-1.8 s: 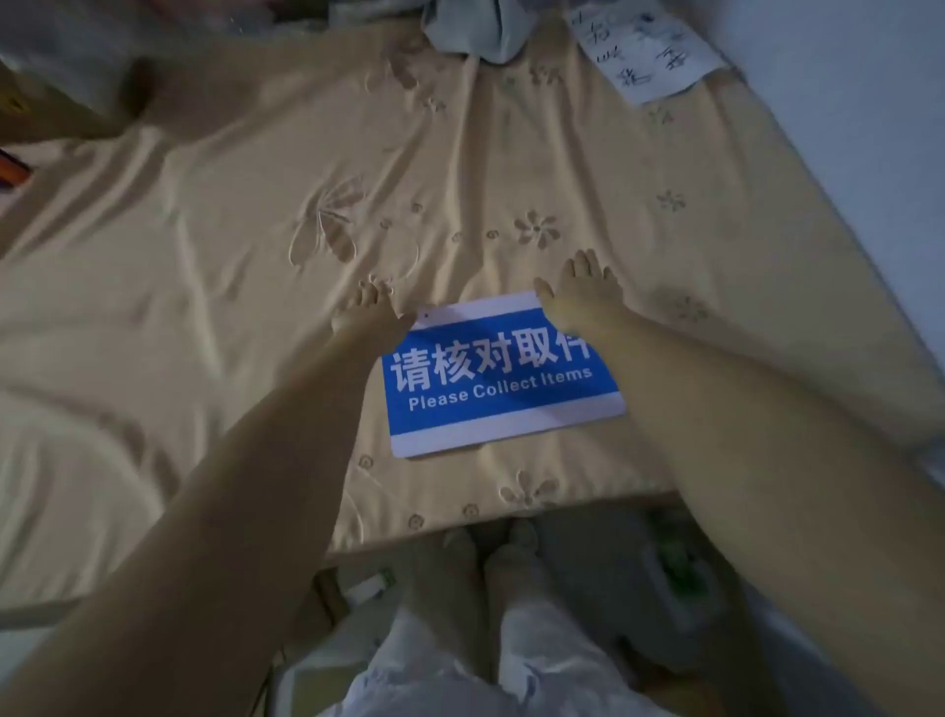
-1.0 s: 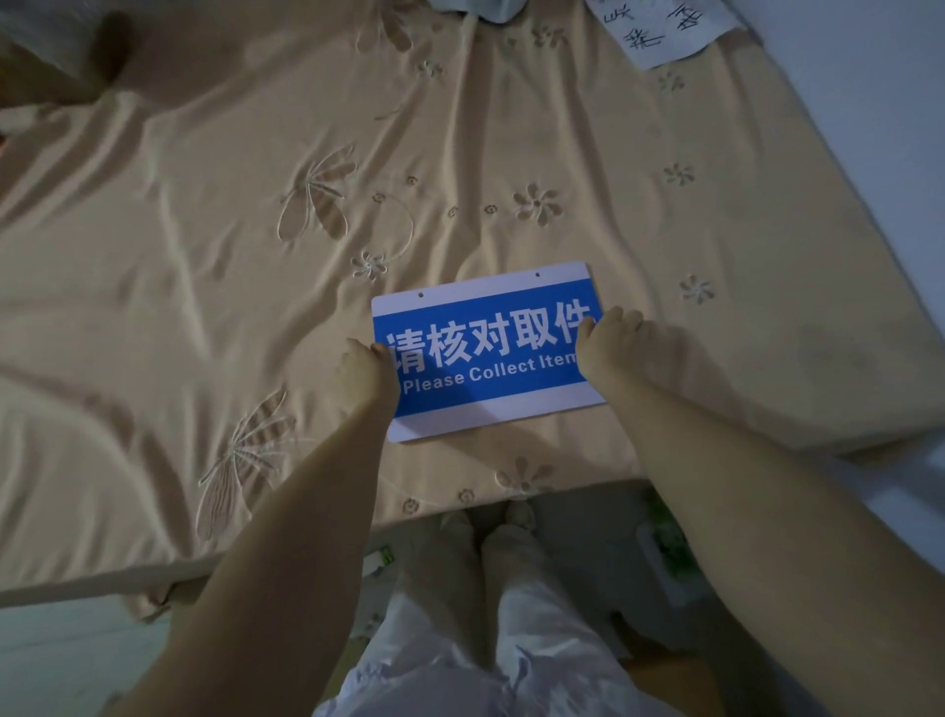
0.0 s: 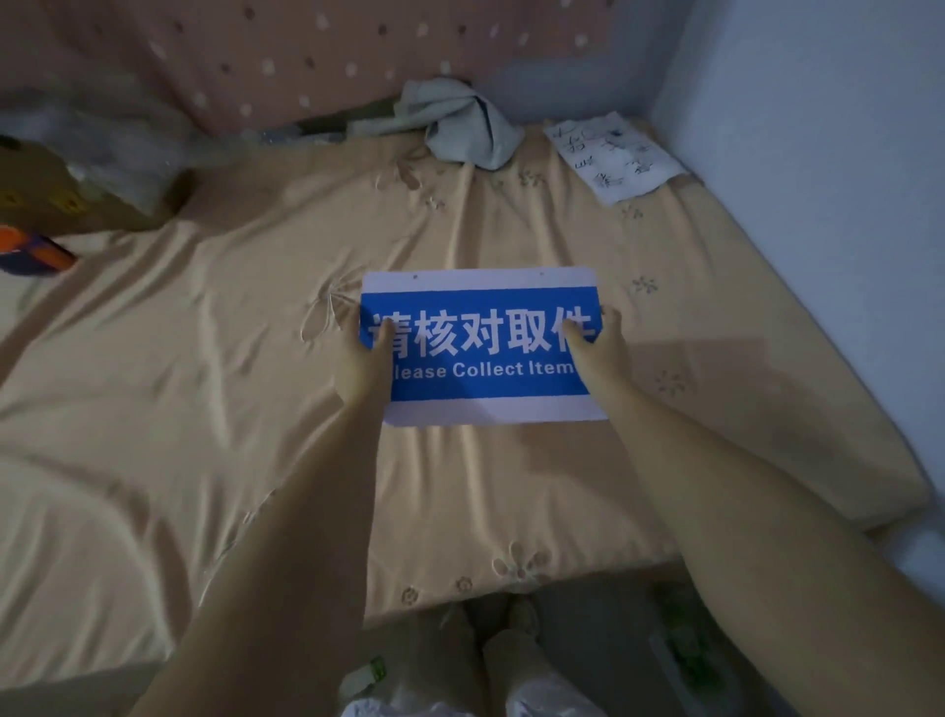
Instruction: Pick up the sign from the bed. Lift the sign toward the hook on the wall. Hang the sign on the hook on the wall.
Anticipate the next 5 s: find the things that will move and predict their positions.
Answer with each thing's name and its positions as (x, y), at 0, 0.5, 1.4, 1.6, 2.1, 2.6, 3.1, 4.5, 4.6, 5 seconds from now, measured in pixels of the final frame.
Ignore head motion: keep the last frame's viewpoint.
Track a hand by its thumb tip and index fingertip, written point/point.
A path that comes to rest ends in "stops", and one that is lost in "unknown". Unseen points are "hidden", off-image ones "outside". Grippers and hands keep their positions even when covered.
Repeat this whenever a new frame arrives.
blue and white sign: (483, 346) (525, 124) outside outside hidden hidden hidden hidden hidden hidden
left hand: (385, 320)/(367, 303) (389, 50)/(356, 27) outside outside unknown
right hand: (568, 319)/(588, 314) (652, 100)/(697, 79) unknown

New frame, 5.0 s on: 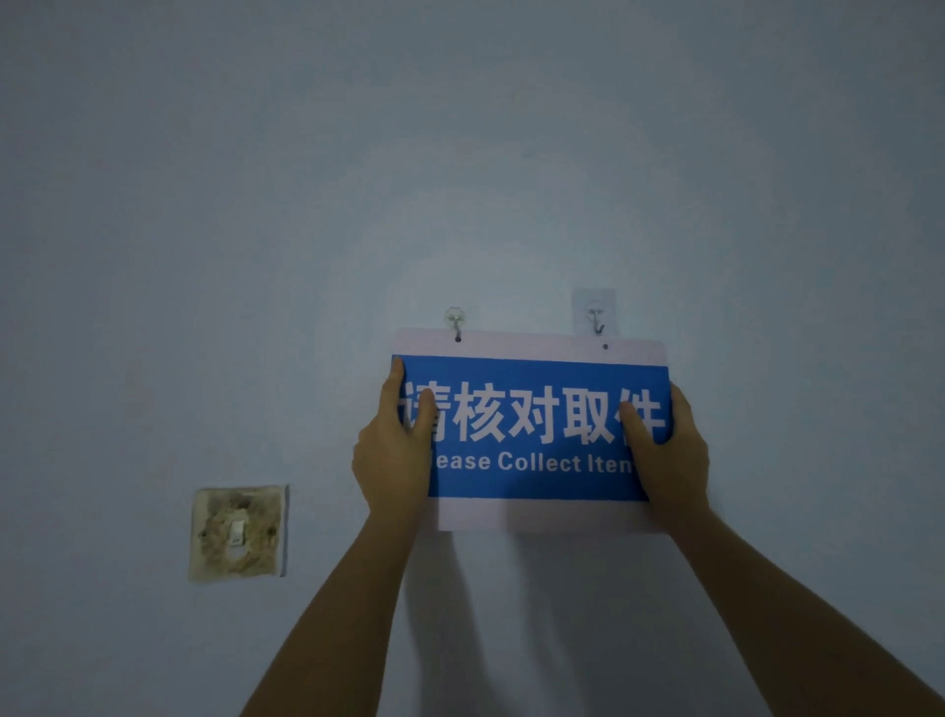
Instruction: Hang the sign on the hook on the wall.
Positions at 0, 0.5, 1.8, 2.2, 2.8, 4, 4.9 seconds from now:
blue and white sign: (532, 429) (536, 412) (534, 410) (544, 414) (540, 418) (551, 402) (541, 415)
left hand: (422, 387)/(389, 355) (430, 396)/(396, 370) (431, 390)/(398, 364) (440, 391)/(408, 366) (435, 391)/(403, 363) (440, 386)/(415, 379) (585, 318)/(598, 280)
right hand: (628, 403)/(653, 382) (635, 362)/(664, 332) (634, 358)/(652, 334) (644, 362)/(658, 343) (640, 375)/(653, 358) (639, 340)/(655, 331) (640, 360)/(656, 344)

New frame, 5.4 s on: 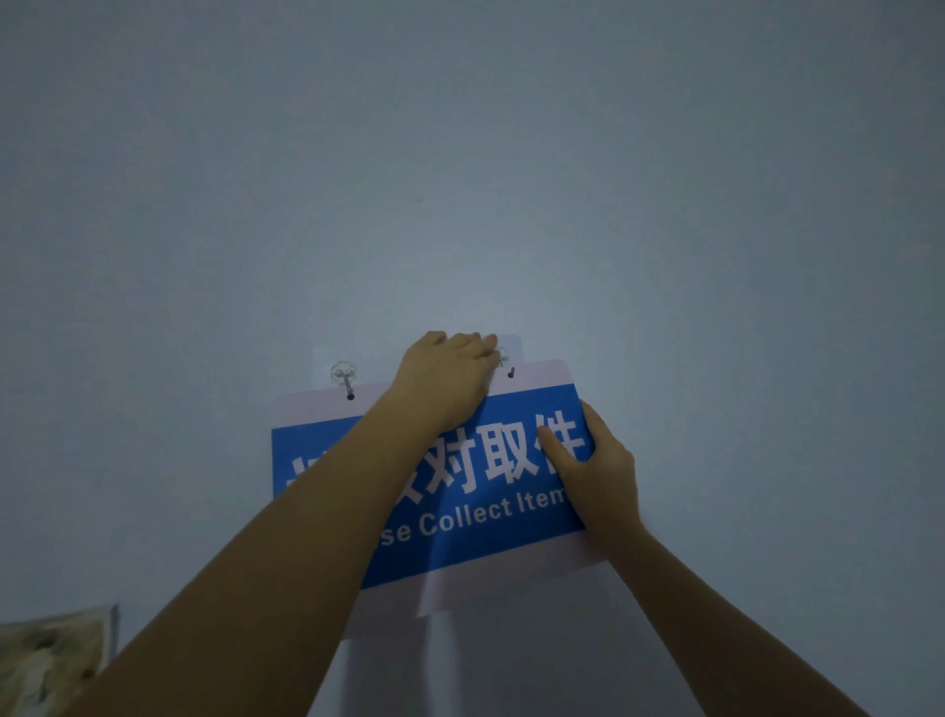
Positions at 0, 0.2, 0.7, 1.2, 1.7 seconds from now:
left hand: (489, 367)/(506, 335) (486, 367)/(504, 335) (518, 387)/(505, 340) (490, 422)/(486, 359) (369, 603)/(369, 550)
right hand: (545, 425)/(565, 405) (541, 430)/(562, 411) (539, 447)/(574, 426) (519, 456)/(530, 404) (549, 552)/(541, 506)

